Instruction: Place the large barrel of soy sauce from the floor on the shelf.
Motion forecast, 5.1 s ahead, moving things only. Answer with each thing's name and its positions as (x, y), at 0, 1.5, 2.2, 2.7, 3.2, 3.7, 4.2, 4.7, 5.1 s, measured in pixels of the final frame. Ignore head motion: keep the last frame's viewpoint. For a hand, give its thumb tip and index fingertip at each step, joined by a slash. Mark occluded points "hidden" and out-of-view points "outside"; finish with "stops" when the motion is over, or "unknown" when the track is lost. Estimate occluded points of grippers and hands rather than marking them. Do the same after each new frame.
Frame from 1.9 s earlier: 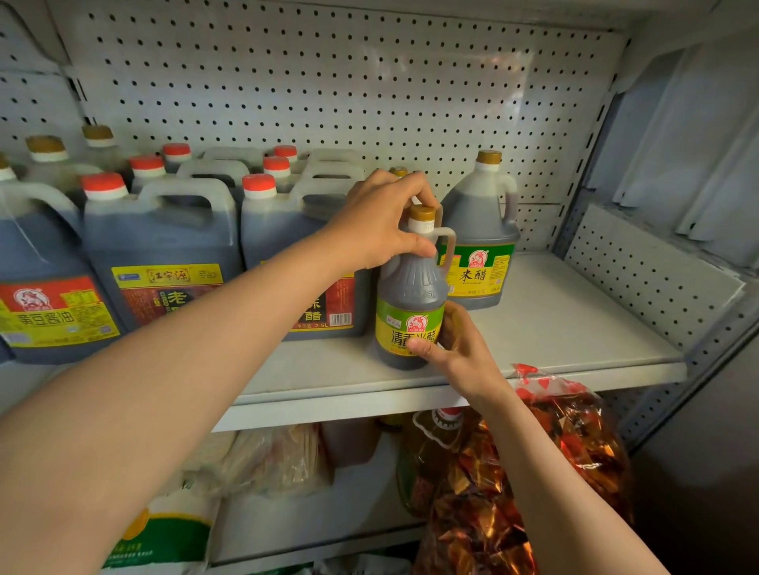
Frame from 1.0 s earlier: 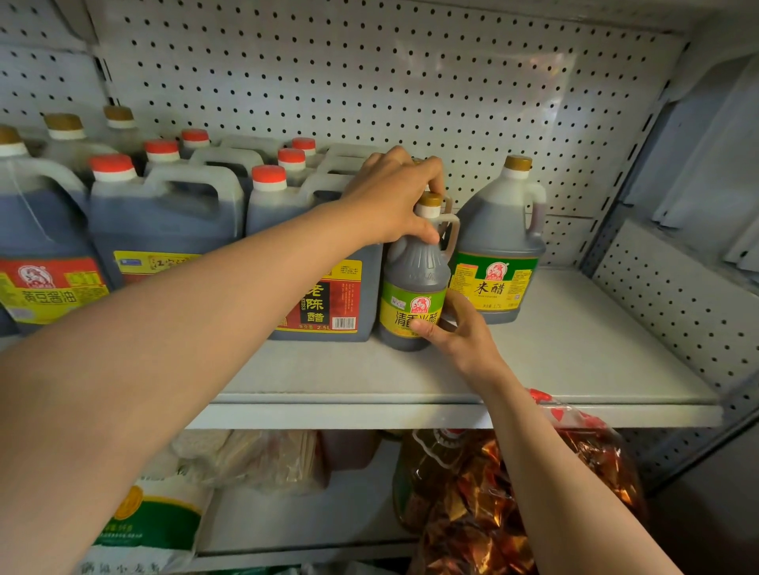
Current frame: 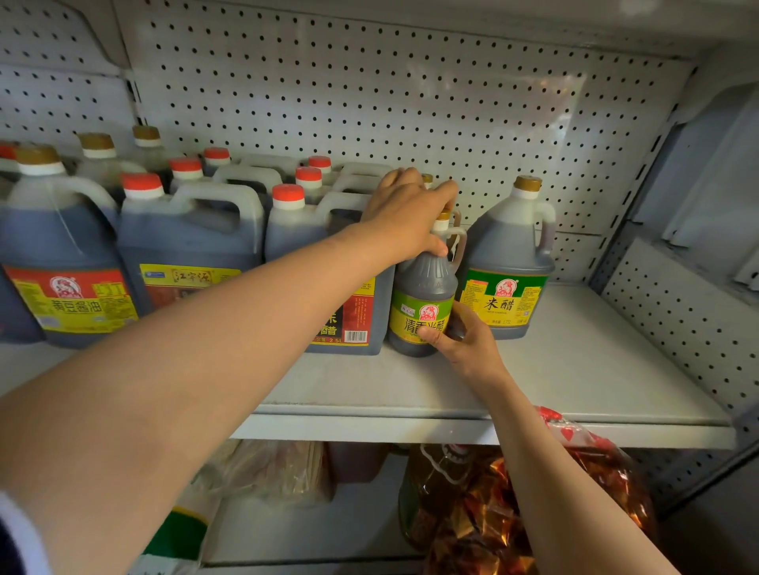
left hand: (449, 253)/(446, 205) outside outside outside outside outside outside outside outside
right hand: (418, 328)/(430, 304) outside outside outside outside outside outside outside outside

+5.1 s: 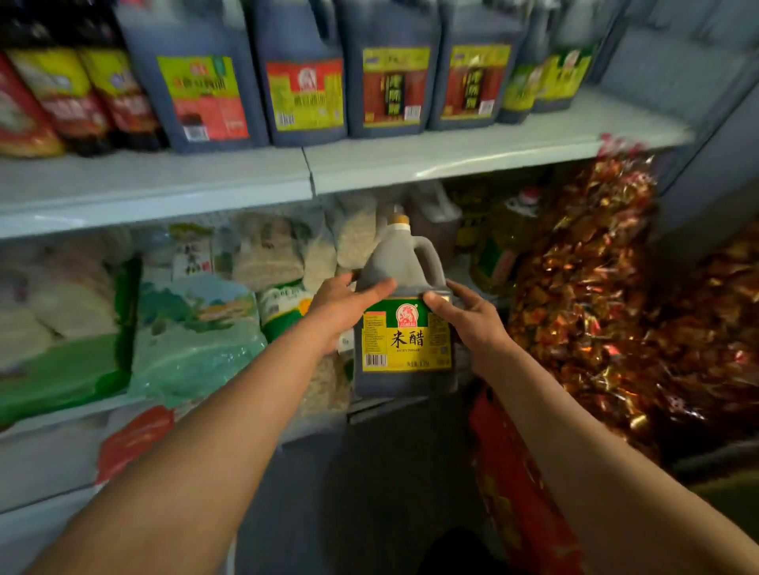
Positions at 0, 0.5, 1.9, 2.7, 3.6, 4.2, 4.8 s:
large gold-capped jug with green-yellow label: (403, 314) (475, 124) (629, 50) (607, 44) (607, 46) (605, 47) (598, 46)
left hand: (397, 282)/(373, 275) (460, 116)/(431, 78) (607, 78)/(573, 33) (600, 54)/(572, 18) (597, 57)/(570, 22) (602, 38)/(585, 11) (602, 33)/outside
right hand: (425, 298)/(438, 281) (496, 116)/(503, 102) (622, 81)/(636, 40) (602, 74)/(597, 57) (604, 69)/(591, 63) (594, 89)/(586, 78) (591, 84)/(581, 76)

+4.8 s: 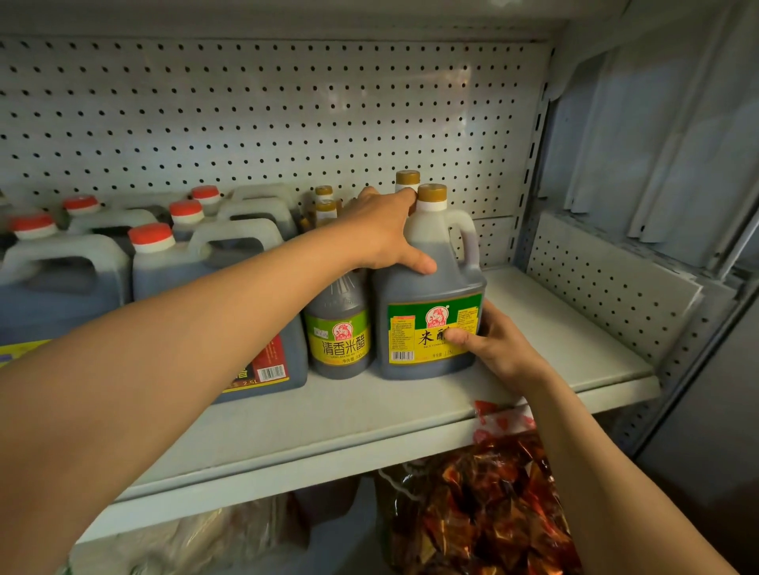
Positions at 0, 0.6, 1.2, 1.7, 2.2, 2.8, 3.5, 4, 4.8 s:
large gold-capped jug with green-yellow label: (429, 290) (421, 279) stops
left hand: (437, 269)/(410, 217) (426, 260)/(400, 210) (425, 257)/(398, 211) (417, 244)/(392, 194) (179, 243)/(172, 202) (177, 253)/(165, 245) (176, 252)/(160, 247) (96, 228)/(102, 220) outside
right hand: (445, 329)/(444, 305) (434, 315)/(432, 293) (434, 312)/(430, 293) (436, 317)/(432, 299) (357, 220)/(371, 189) (261, 234)/(275, 215) (263, 228)/(270, 221) (322, 235)/(331, 216) (79, 238)/(109, 220)

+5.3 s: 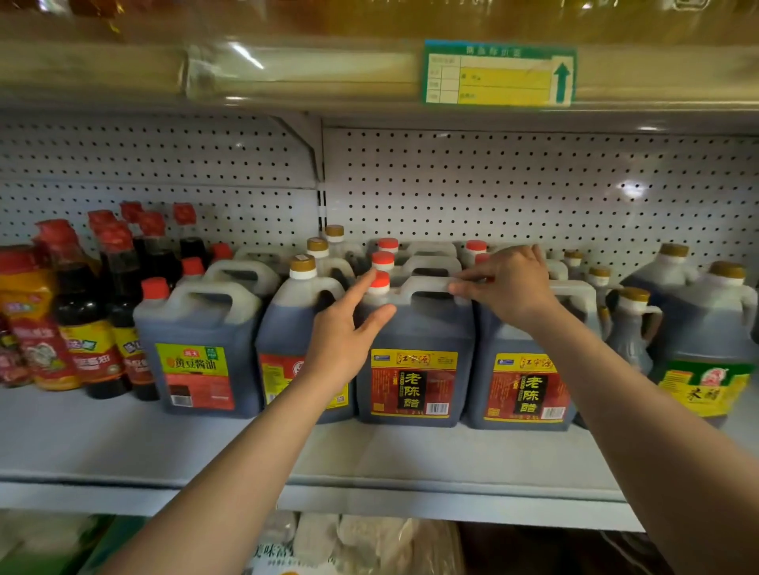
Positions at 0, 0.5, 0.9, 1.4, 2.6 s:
left hand: (390, 306)/(373, 266) (324, 269)/(300, 250) (332, 276)/(315, 276) (325, 277)/(324, 269) (231, 283)/(221, 272)
right hand: (448, 280)/(453, 269) (416, 273)/(429, 255) (369, 280)/(379, 265) (358, 276)/(370, 264) (332, 302)/(367, 273)

